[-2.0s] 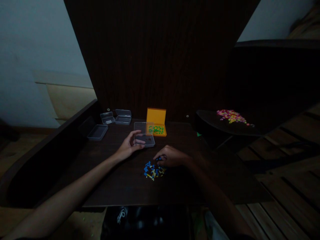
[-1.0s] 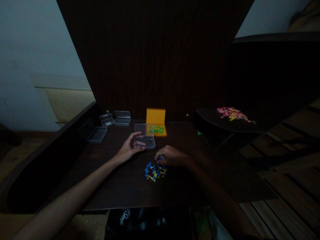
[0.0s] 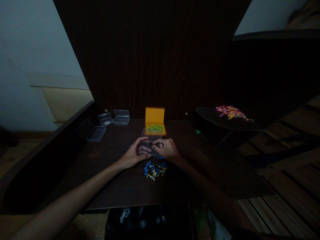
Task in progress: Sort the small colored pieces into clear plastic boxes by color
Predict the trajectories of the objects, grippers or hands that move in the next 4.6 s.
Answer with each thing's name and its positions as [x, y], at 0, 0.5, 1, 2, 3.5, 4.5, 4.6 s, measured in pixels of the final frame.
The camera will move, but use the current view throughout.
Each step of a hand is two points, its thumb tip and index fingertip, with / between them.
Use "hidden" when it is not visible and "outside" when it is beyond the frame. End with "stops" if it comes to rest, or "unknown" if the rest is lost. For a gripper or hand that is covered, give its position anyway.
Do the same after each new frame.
clear plastic box with hinged lid: [150, 145] [151, 145] [146, 140] [146, 139] [152, 146] [147, 141] [147, 141]
left hand: [150, 156]/[149, 139] [150, 157]/[149, 140] [146, 151]/[144, 136] [146, 150]/[143, 135] [151, 158]/[149, 141] [147, 152]/[144, 137] [147, 152]/[144, 136]
right hand: [154, 146]/[153, 145] [155, 146]/[153, 144] [160, 154]/[159, 154] [159, 163]/[158, 160] [156, 152]/[155, 150] [156, 161]/[152, 162] [156, 161]/[152, 162]

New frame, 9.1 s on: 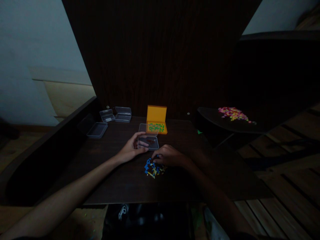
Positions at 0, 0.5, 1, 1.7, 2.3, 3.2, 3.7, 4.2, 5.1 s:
clear plastic box with hinged lid: [149, 138] [148, 138] [148, 139] [148, 138] [148, 138] [148, 138] [148, 139] [153, 145] [150, 141]
left hand: [148, 150]/[146, 135] [147, 150]/[146, 134] [148, 150]/[145, 135] [148, 150]/[145, 135] [148, 150]/[145, 135] [147, 150]/[145, 134] [148, 151]/[146, 135] [153, 158]/[153, 140] [150, 153]/[148, 136]
right hand: [154, 162]/[152, 161] [156, 163]/[153, 161] [157, 161]/[153, 159] [157, 159]/[155, 159] [156, 159]/[152, 159] [155, 159]/[153, 159] [157, 154]/[156, 154] [153, 149]/[151, 149] [163, 158]/[161, 158]

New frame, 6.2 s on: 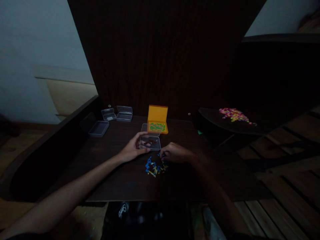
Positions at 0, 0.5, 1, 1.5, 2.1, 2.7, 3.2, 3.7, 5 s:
right hand: [163, 160]/[161, 159] [161, 159]/[157, 159] [163, 159]/[158, 158] [162, 159]/[159, 158] [157, 160]/[156, 161] [161, 159]/[158, 159] [159, 161]/[157, 159] [158, 160]/[157, 159] [158, 154]/[159, 154]

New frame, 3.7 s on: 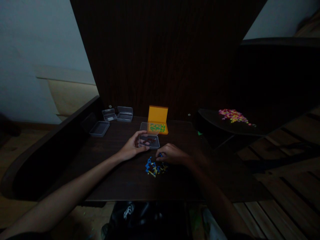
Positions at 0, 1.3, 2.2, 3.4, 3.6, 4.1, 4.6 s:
clear plastic box with hinged lid: [149, 137] [150, 140] [157, 145] [153, 143] [152, 141] stops
left hand: [148, 148]/[147, 133] [150, 151]/[149, 135] [155, 159]/[155, 141] [151, 154]/[150, 138] stops
right hand: [158, 160]/[157, 159] [158, 154]/[159, 154] [156, 154]/[153, 153] [163, 146]/[158, 146] [163, 154]/[161, 154] [168, 172]/[164, 167] [166, 163]/[162, 158]

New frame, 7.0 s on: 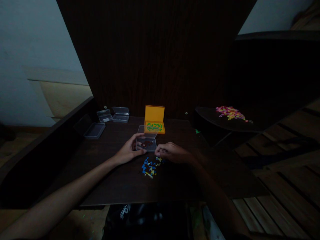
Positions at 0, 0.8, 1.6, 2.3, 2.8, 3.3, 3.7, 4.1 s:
clear plastic box with hinged lid: [146, 140] [151, 146] [149, 142] [150, 144] [150, 144] [149, 142] stops
left hand: [146, 151]/[144, 136] [150, 157]/[150, 140] [147, 154]/[146, 137] [148, 155]/[148, 139] [148, 156]/[148, 139] [147, 154]/[146, 138] stops
right hand: [157, 154]/[157, 156] [157, 150]/[154, 152] [163, 149]/[155, 144] [162, 155]/[154, 148] [162, 157]/[153, 148] [166, 148]/[160, 144] [164, 154]/[163, 156] [162, 155]/[162, 156]

